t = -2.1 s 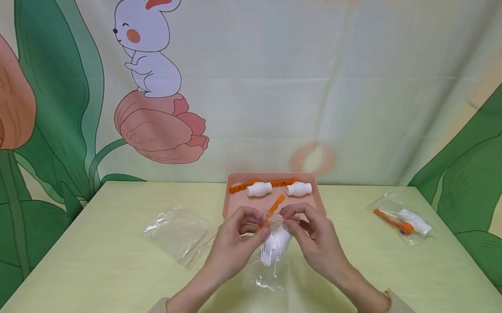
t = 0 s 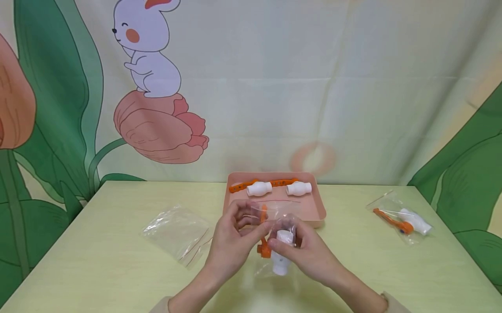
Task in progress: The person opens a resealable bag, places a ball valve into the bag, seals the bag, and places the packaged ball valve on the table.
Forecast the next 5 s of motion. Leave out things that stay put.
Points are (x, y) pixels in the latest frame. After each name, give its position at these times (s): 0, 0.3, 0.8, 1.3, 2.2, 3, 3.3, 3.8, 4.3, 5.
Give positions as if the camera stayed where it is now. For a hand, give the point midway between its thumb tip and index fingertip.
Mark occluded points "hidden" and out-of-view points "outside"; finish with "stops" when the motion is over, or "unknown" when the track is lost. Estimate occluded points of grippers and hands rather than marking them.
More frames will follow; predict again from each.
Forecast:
left hand: (259, 210) (256, 209) (259, 209) (259, 208) (255, 201) (259, 210) (259, 212) (258, 204) (255, 208) (255, 220)
right hand: (263, 228) (263, 226) (265, 226) (265, 228) (262, 240) (279, 209) (283, 207) (288, 206) (287, 211) (284, 224)

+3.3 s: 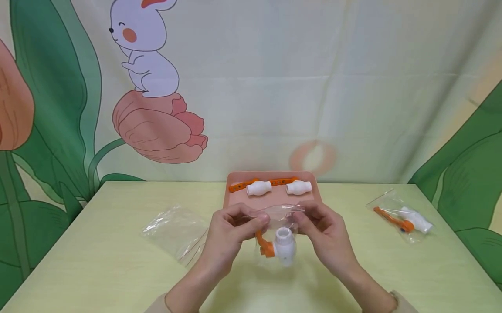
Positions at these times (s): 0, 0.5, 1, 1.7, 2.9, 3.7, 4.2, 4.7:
white ball valve with orange handle: (279, 246) (281, 246) (280, 246) (278, 254) (277, 258) stops
clear resealable bag: (278, 235) (279, 235) (280, 236) (278, 245) (277, 250) stops
left hand: (258, 212) (257, 204) (254, 208) (255, 220) (256, 229) (260, 229) (261, 228) (265, 229)
right hand: (283, 206) (287, 206) (287, 210) (284, 224) (281, 232) (278, 230) stops

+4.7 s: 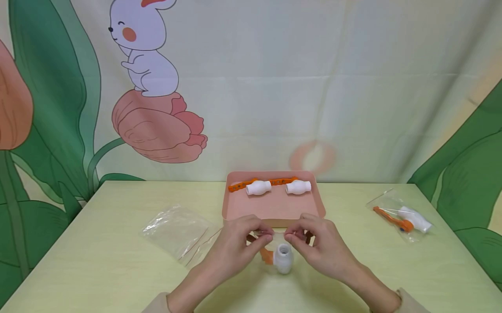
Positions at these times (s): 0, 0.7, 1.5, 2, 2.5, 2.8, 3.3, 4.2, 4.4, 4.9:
white ball valve with orange handle: (278, 257) (278, 257) (279, 258) (278, 256) (278, 257) (278, 255) (280, 250) (287, 240) (290, 241) (295, 240)
clear resealable bag: (278, 250) (278, 252) (278, 253) (278, 249) (278, 250) (277, 248) (278, 240) (282, 231) (283, 230) (290, 230)
left hand: (265, 229) (265, 230) (267, 230) (262, 226) (257, 227) (257, 226) (254, 221) (255, 217) (256, 217) (261, 216)

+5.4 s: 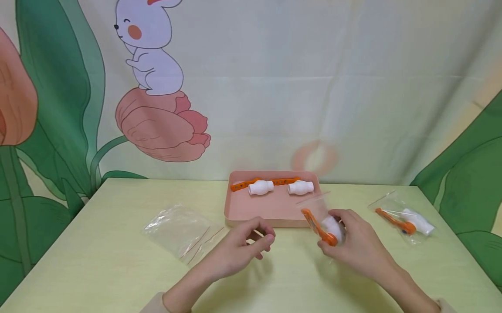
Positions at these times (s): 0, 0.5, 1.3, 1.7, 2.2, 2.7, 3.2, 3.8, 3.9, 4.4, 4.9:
white ball valve with orange handle: (328, 230) (354, 227) (374, 232) (376, 232) (380, 228) (381, 229) (387, 230) stops
clear resealable bag: (322, 220) (350, 219) (367, 224) (370, 224) (373, 221) (374, 222) (378, 225) stops
clear resealable bag: (183, 234) (183, 234) (183, 234) (183, 234) (183, 234) (183, 234) (182, 233) (191, 239) stops
clear resealable bag: (179, 231) (179, 231) (179, 231) (179, 231) (179, 231) (179, 231) (178, 230) (186, 237) stops
left hand: (266, 229) (266, 235) (258, 241) (250, 240) (238, 234) (223, 228) (210, 231) (218, 229) (216, 233) (208, 241) (208, 239)
right hand: (310, 220) (333, 217) (351, 221) (353, 222) (357, 220) (357, 221) (349, 219) (335, 223) (334, 223) (332, 225) (330, 226)

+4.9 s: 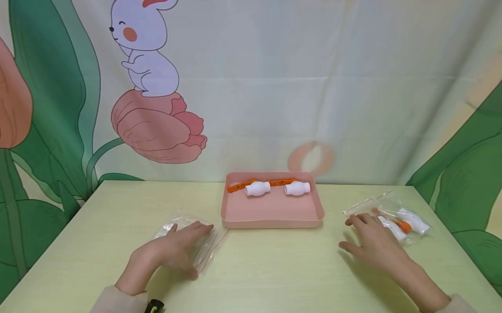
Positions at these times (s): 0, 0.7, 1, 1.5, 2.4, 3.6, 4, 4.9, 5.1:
clear resealable bag: (191, 243) (194, 244) (198, 245) (205, 250) (239, 253) (261, 264) (258, 262) stops
left hand: (205, 240) (210, 238) (213, 239) (223, 240) (255, 245) (260, 251) (261, 247) stops
right hand: (327, 226) (325, 226) (323, 224) (312, 231) (277, 247) (274, 239) (274, 237) (268, 245) (265, 246)

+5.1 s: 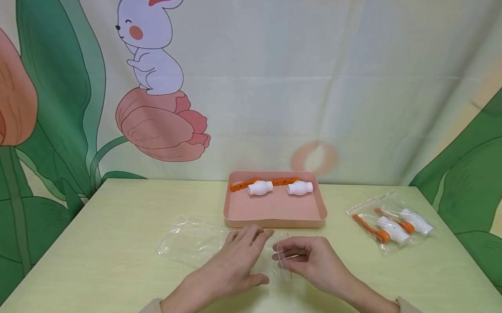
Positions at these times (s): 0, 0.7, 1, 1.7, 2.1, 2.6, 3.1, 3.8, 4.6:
right hand: (267, 245) (269, 240) (269, 240) (285, 220) (288, 202) (280, 197) (281, 189) (286, 185) (292, 189)

